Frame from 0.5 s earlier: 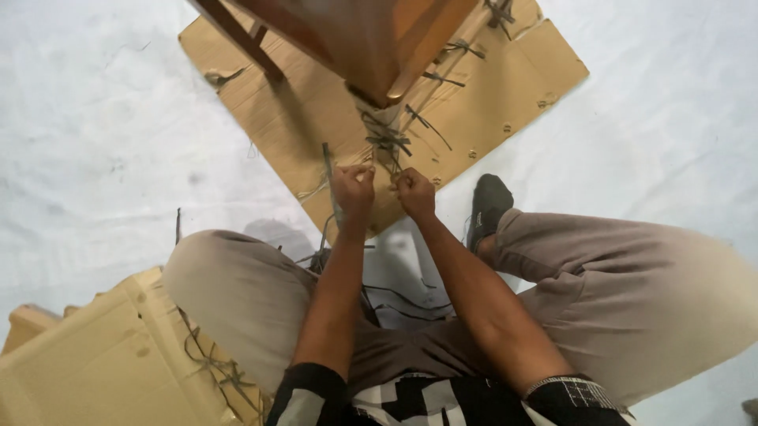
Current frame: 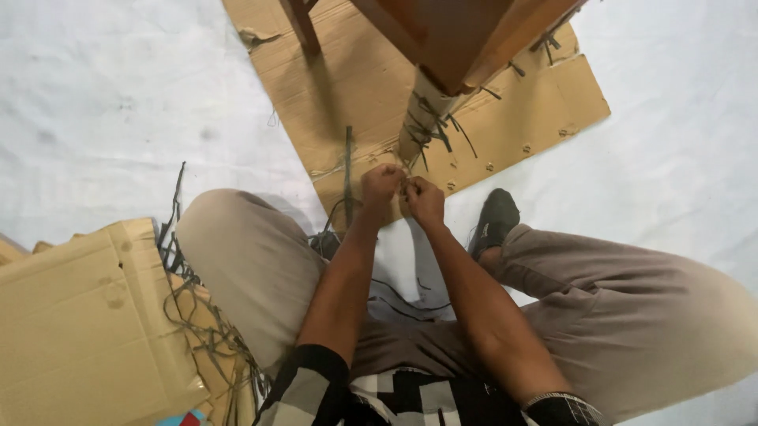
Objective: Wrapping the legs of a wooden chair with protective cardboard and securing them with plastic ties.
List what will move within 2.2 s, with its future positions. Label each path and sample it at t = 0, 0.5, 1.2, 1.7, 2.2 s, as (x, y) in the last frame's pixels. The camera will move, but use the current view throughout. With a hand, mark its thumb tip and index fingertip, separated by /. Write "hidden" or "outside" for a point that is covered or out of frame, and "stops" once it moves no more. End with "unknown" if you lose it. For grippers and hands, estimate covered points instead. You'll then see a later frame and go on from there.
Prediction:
left hand: (402, 174)/(401, 173) (408, 176)/(402, 172) (406, 178)/(406, 170) (407, 168)/(400, 174) (401, 154)/(404, 177)
right hand: (408, 188)/(406, 187) (422, 181)/(423, 175) (411, 171)/(416, 166) stops

